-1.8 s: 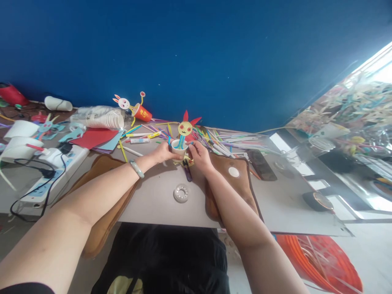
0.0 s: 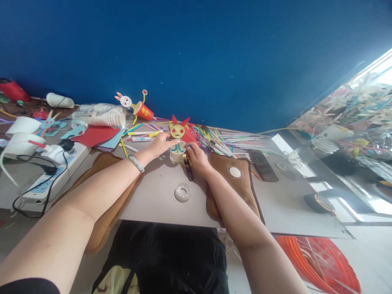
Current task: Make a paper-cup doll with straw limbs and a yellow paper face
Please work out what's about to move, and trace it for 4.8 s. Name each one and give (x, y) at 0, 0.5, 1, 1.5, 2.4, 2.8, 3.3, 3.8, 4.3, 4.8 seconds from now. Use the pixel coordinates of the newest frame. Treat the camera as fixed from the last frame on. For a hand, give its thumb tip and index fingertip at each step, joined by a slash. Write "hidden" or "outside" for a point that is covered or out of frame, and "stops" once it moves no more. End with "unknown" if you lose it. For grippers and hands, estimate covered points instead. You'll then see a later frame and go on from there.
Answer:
paper-cup doll with yellow face and red ears: (177, 145) (178, 146) (179, 145) (183, 144) (182, 145) (182, 146) (183, 146) (181, 144) (182, 144) (183, 140)
left hand: (181, 140)/(179, 140) (178, 145)/(176, 138) (175, 145)/(167, 144) (176, 139)/(171, 138) (178, 144)/(176, 142) (179, 144)/(176, 143) (178, 144)/(174, 142) (177, 145)/(171, 139) (174, 137)/(171, 133) (184, 151)/(181, 154)

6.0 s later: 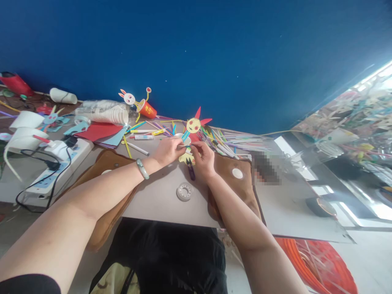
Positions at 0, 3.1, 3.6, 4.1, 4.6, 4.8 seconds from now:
paper-cup doll with yellow face and red ears: (186, 136) (174, 118) (161, 114) stops
black hot glue gun: (70, 141) hidden (186, 148) (224, 141) (201, 149) (196, 153)
short blue straw piece: (174, 130) (162, 116) hidden hidden hidden hidden
left hand: (185, 148)/(179, 150) (175, 130)/(171, 134) (165, 123)/(164, 126) (164, 125)/(162, 129) (165, 120)/(158, 127) (165, 119)/(158, 126)

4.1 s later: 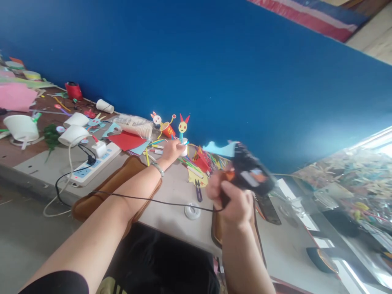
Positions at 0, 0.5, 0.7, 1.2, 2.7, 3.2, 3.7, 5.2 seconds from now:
paper-cup doll with yellow face and red ears: (183, 139) (184, 137) (184, 138) (193, 146) (193, 147) (198, 154) stops
black hot glue gun: (248, 173) (219, 175) (212, 177) (206, 173) (214, 175) (210, 176) stops
left hand: (184, 146)/(181, 149) (186, 143)/(179, 147) (187, 142)/(180, 147) (197, 149)/(190, 156) (192, 154)/(184, 155) (194, 162)/(188, 161) stops
right hand: (223, 182)/(224, 179) (207, 179)/(204, 177) (203, 176)/(198, 175) (196, 175)/(192, 179) (202, 178)/(198, 183) (201, 177)/(197, 181) (200, 178)/(195, 186) (199, 177)/(195, 186)

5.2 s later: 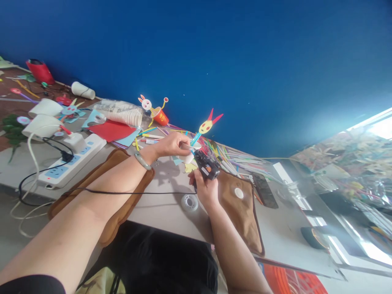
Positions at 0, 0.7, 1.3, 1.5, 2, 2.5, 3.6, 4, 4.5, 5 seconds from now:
paper-cup doll with yellow face and red ears: (195, 141) (198, 144) (209, 155) (209, 156) (211, 159) (210, 160) (214, 161) stops
black hot glue gun: (207, 166) (221, 173) (228, 173) (229, 173) (229, 175) (230, 175) (232, 177) stops
short blue straw piece: (187, 134) (188, 138) (201, 166) (201, 165) hidden hidden hidden hidden hidden hidden
left hand: (190, 153)/(184, 152) (192, 158)/(184, 155) (199, 167)/(191, 166) (199, 168)/(192, 167) (200, 169)/(196, 169) (203, 170)/(195, 169) (203, 170)/(196, 171) (204, 170)/(195, 171) (207, 170)/(199, 169) (206, 169)/(198, 171)
right hand: (195, 168)/(191, 178) (198, 169)/(203, 171) (203, 166)/(208, 171) (204, 167)/(212, 167) (205, 167)/(209, 165) (205, 166)/(210, 167) stops

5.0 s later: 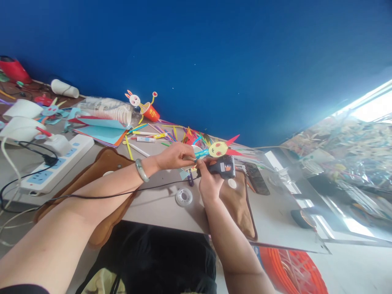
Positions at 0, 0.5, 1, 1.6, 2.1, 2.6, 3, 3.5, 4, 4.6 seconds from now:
paper-cup doll with yellow face and red ears: (205, 153) (201, 148) (202, 150) (205, 152) (206, 151) (205, 151) (206, 151) (206, 151) (205, 151) (201, 146)

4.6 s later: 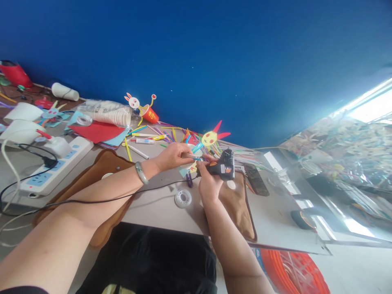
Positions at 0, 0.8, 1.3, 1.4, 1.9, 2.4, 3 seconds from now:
paper-cup doll with yellow face and red ears: (199, 147) (184, 136) (180, 140) (182, 141) (177, 147) (174, 148) (175, 150)
black hot glue gun: (224, 166) (219, 163) (222, 164) (221, 164) (218, 163) (216, 162) (211, 161)
short blue straw piece: (197, 159) (190, 156) (187, 154) (187, 155) hidden hidden hidden
left hand: (196, 159)/(189, 161) (184, 149)/(188, 149) (181, 153)/(184, 152) (182, 155)/(184, 153) (173, 156)/(178, 154) (161, 138)/(161, 138) (170, 144)/(166, 145)
right hand: (199, 159)/(207, 158) (197, 159)/(204, 158) (203, 158)/(210, 160) (202, 158)/(210, 160) (199, 158)/(207, 160) (201, 159)/(205, 161) (194, 160)/(199, 159)

